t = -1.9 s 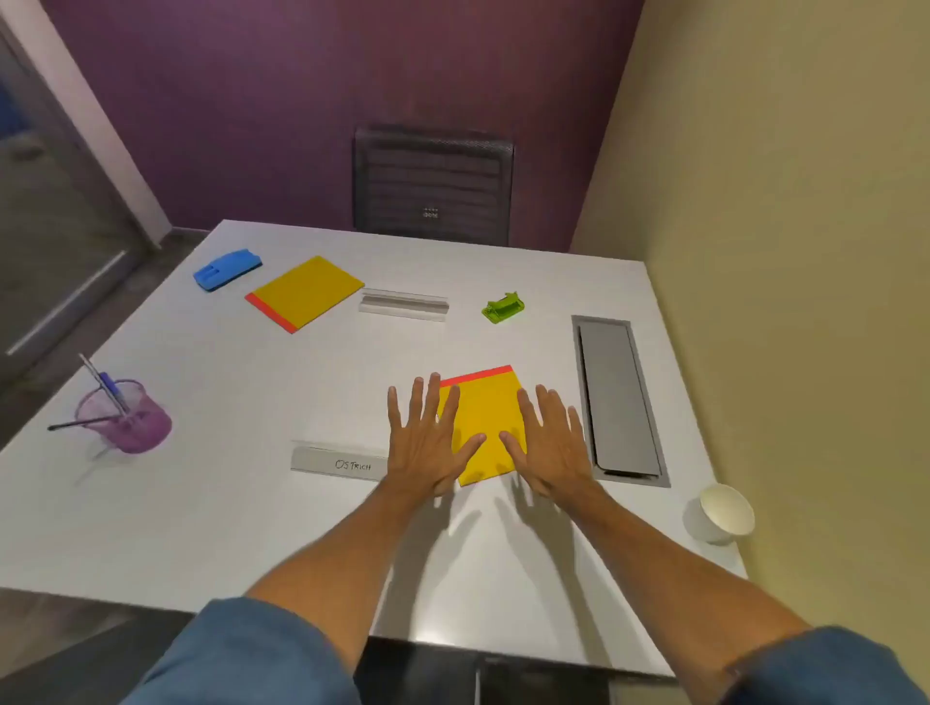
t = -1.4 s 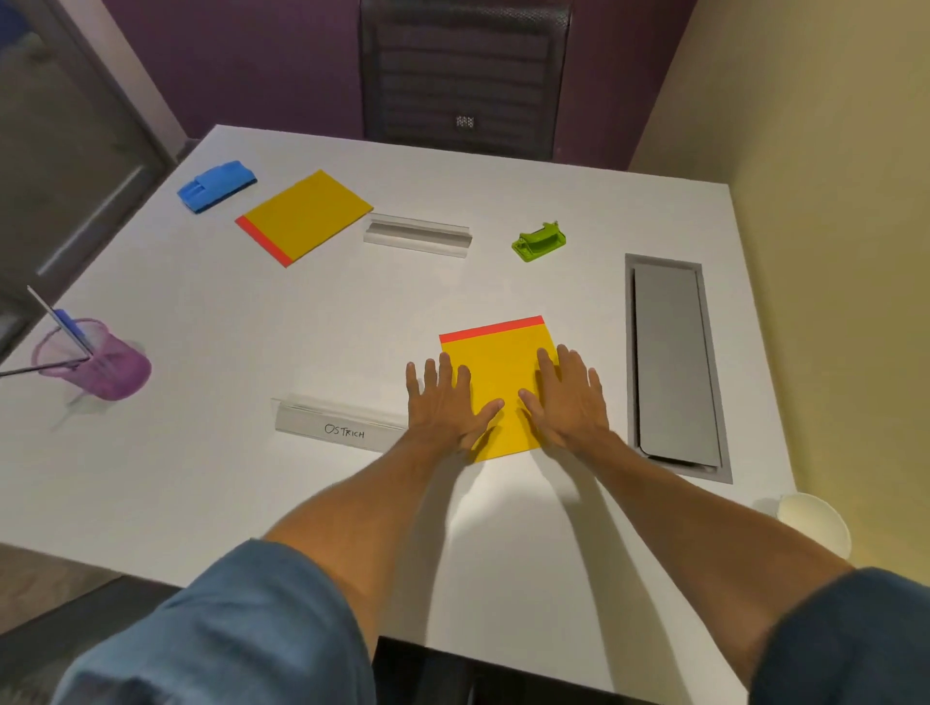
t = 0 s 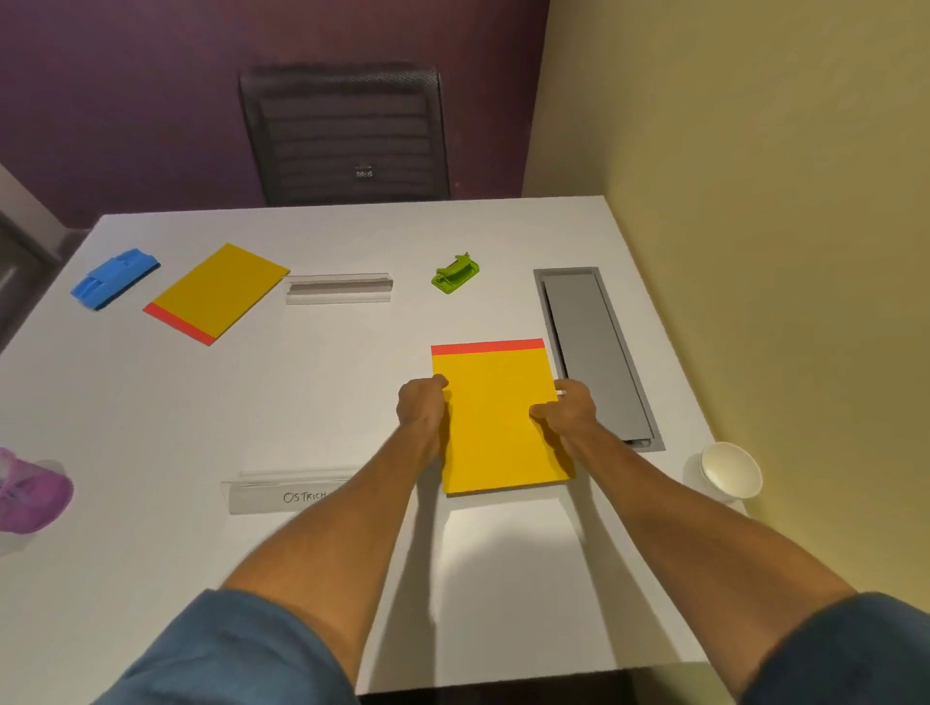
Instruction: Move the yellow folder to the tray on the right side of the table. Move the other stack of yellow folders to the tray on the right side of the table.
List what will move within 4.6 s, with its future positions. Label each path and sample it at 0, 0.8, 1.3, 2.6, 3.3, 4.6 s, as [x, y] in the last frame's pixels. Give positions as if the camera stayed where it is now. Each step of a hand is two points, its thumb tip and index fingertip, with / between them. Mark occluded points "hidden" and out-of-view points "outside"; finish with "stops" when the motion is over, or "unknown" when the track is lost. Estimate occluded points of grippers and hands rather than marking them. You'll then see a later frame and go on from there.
yellow folder with red strip: [498, 414] [623, 375] [636, 394] stops
left hand: [441, 380]/[439, 386] [583, 348]/[568, 354] [611, 372]/[591, 368] [627, 392]/[600, 368] [492, 431]/[450, 381] outside
right hand: [531, 408]/[553, 386] [652, 371]/[674, 355] [659, 392]/[670, 375] [647, 386]/[664, 358] [504, 429]/[515, 375] outside

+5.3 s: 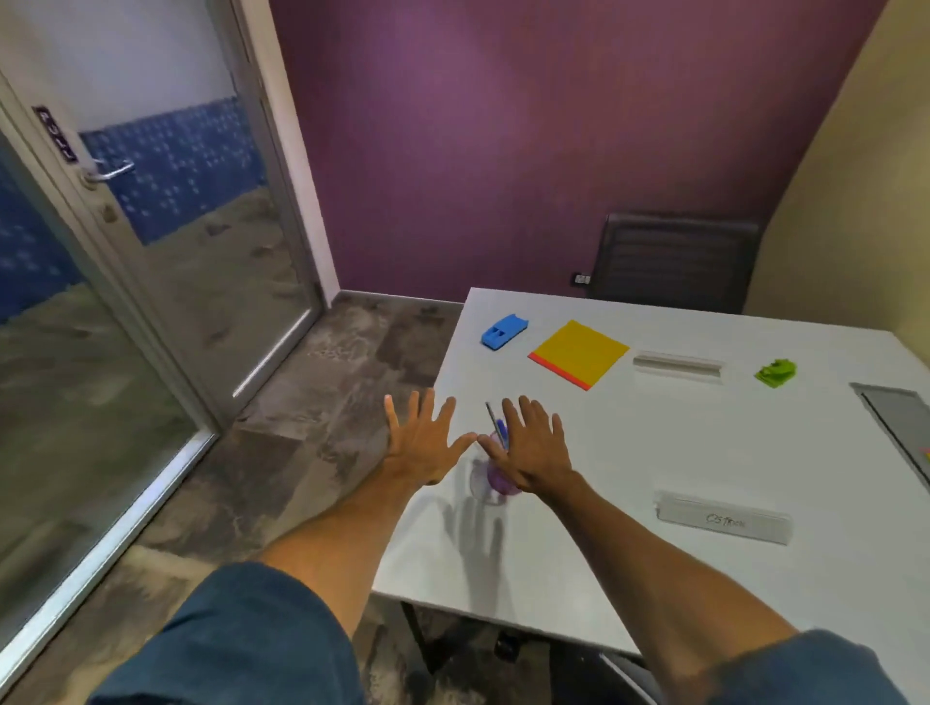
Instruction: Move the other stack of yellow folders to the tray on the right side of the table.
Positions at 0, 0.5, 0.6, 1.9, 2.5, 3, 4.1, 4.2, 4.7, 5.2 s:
yellow folder with red strip: [578, 353] [578, 353] [578, 353] [575, 351] [573, 363] [569, 381] [601, 323] [622, 325] [814, 400] outside
left hand: [472, 428]/[447, 392] [494, 380]/[489, 345] [504, 370]/[499, 335] [558, 378]/[558, 357] [562, 360]/[550, 349] [540, 357]/[531, 360] [535, 304]/[542, 292] [551, 305]/[559, 293] [778, 356]/[793, 347] outside
right hand: [480, 432]/[508, 397] [505, 384]/[543, 361] [513, 374]/[552, 354] [567, 368]/[580, 371] [572, 370]/[597, 363] [591, 374]/[602, 381] [643, 359]/[659, 330] [673, 368]/[686, 340] outside outside

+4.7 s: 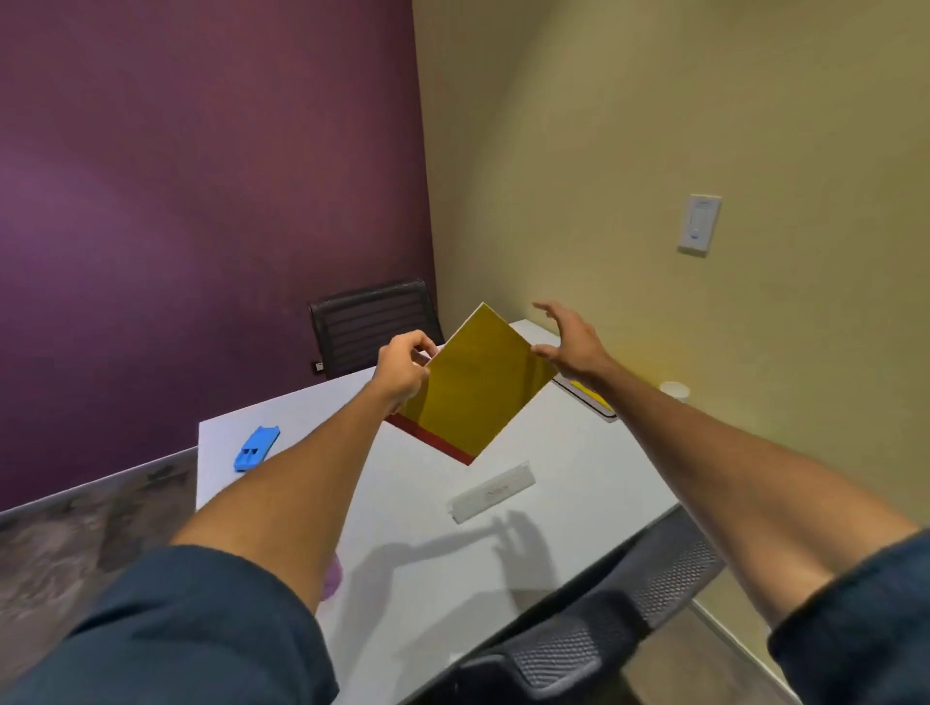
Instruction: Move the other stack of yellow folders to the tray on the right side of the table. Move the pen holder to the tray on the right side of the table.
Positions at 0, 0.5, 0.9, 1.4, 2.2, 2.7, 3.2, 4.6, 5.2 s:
yellow folder with red strip: [474, 382] [634, 384] [631, 345] [598, 323] [595, 330] [598, 367] [607, 383] stops
left hand: [430, 366]/[436, 357] [585, 367]/[578, 334] [584, 347]/[571, 332] [578, 306]/[578, 301] [577, 333]/[565, 341] [579, 366]/[572, 372] [588, 379]/[584, 381] [598, 365]/[576, 358] [574, 370]/[542, 360]
right hand: [531, 349]/[537, 305] [686, 353]/[679, 345] [695, 329]/[693, 316] [631, 310]/[630, 286] [619, 312]/[613, 309] [611, 350]/[612, 349] [622, 378]/[613, 367] [608, 364]/[604, 354] [582, 368]/[567, 353]

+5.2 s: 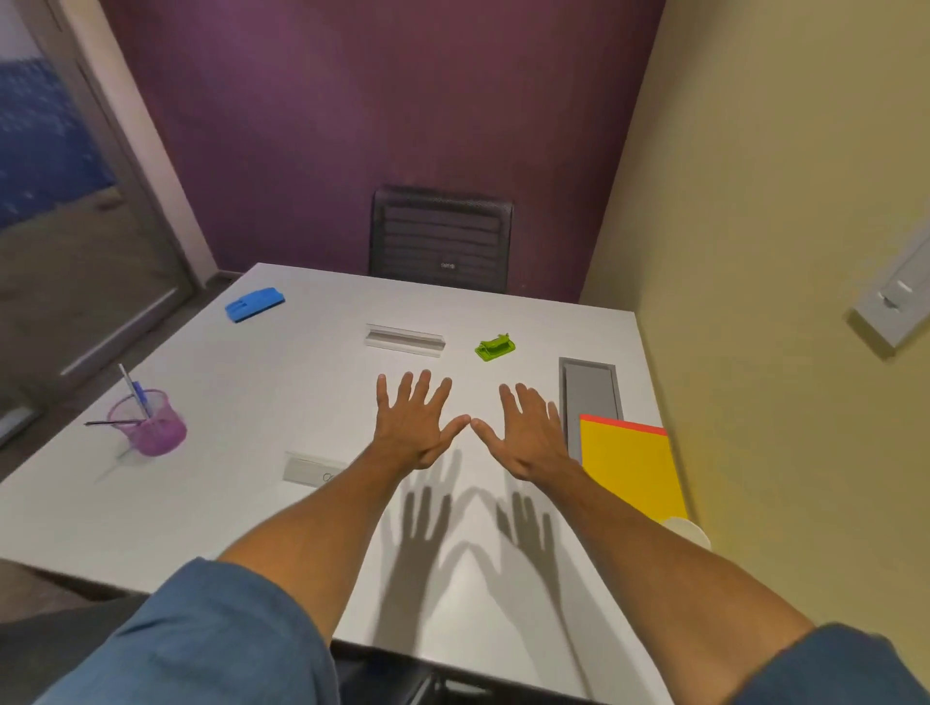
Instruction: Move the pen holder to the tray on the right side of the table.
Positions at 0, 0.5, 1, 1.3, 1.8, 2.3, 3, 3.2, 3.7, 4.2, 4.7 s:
purple pen holder with pens: [150, 423] [150, 423] [150, 423] [150, 423] [150, 423] [149, 419] [147, 407] [138, 388] [132, 353] [257, 409] [460, 508]
left hand: [464, 413]/[446, 373] [180, 488]/[166, 425] outside [4, 488]/outside [76, 429]/[63, 397] [115, 452]/[110, 423] [117, 452]/[117, 424] [112, 427]/[112, 394] [131, 390]/[138, 345] [245, 429]/[258, 373] [415, 494]/[419, 422]
right hand: [478, 418]/[506, 385] [187, 490]/[251, 424] outside/[67, 445] [6, 488]/[75, 425] [63, 424]/[135, 384] [115, 451]/[176, 402] [118, 428]/[160, 390] [106, 408]/[154, 370] [87, 366]/[166, 328] [214, 436]/[293, 382] [412, 535]/[495, 469]

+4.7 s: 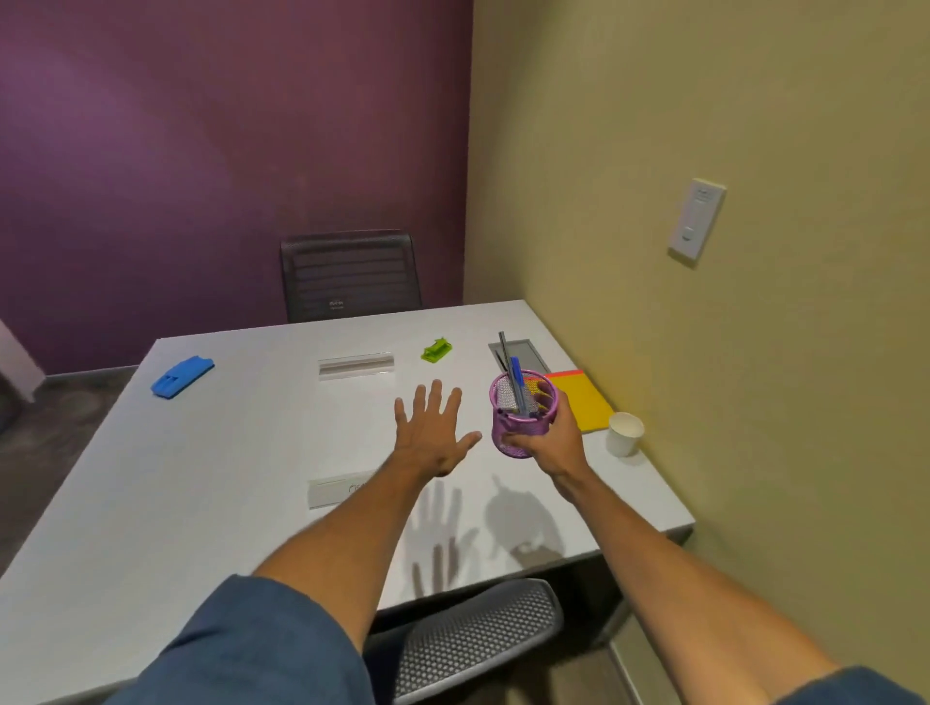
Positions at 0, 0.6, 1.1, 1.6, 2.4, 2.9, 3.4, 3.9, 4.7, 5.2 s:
purple pen holder with pens: [522, 414] [564, 380] [564, 361] [563, 353] stops
left hand: [478, 429]/[455, 385] [522, 399]/[502, 365] [529, 382]/[511, 357] [540, 382]/[522, 364] [531, 389]/[509, 378] [532, 388]/[509, 378] [527, 389]/[506, 388] [521, 390]/[499, 387] [531, 393]/[506, 376] [497, 453]/[457, 429]
right hand: [498, 444]/[530, 386] [543, 401]/[570, 360] [547, 376]/[568, 347] [550, 367]/[566, 346] [550, 352]/[568, 338] [550, 353]/[569, 342] [555, 361]/[573, 346] [567, 363]/[579, 363] [541, 388]/[553, 363] [510, 452]/[513, 410]

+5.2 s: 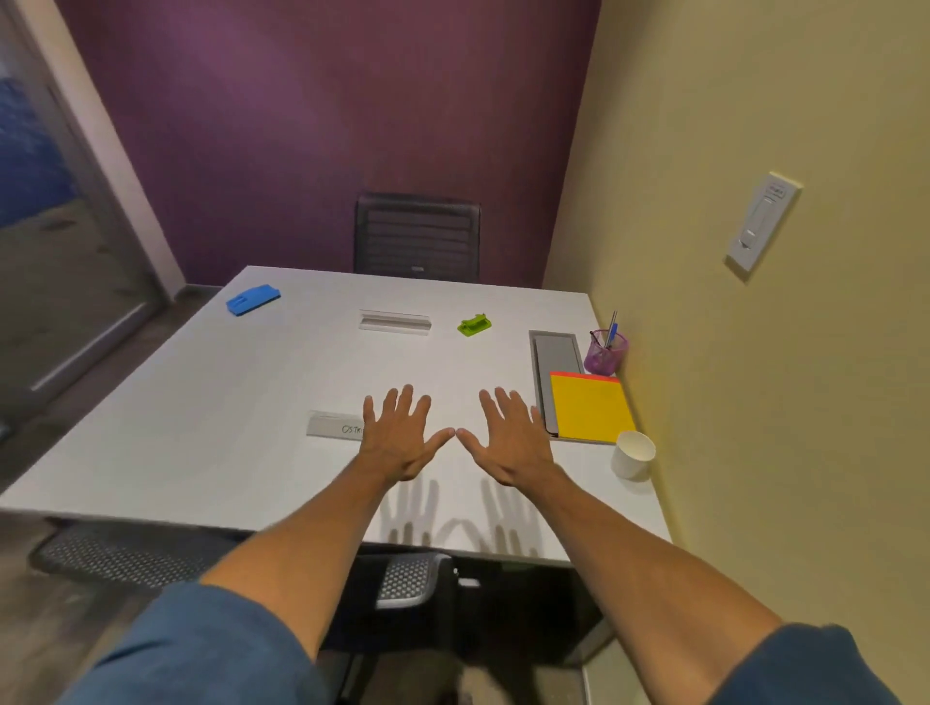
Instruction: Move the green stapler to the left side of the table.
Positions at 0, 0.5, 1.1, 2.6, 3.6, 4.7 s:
left hand: [448, 425]/[425, 393] [151, 467]/[124, 425] outside outside [133, 192]/[143, 185] [331, 167]/[343, 165]
right hand: [460, 426]/[485, 390] [163, 467]/[208, 408] outside outside [139, 195]/[168, 190] [333, 171]/[356, 175]

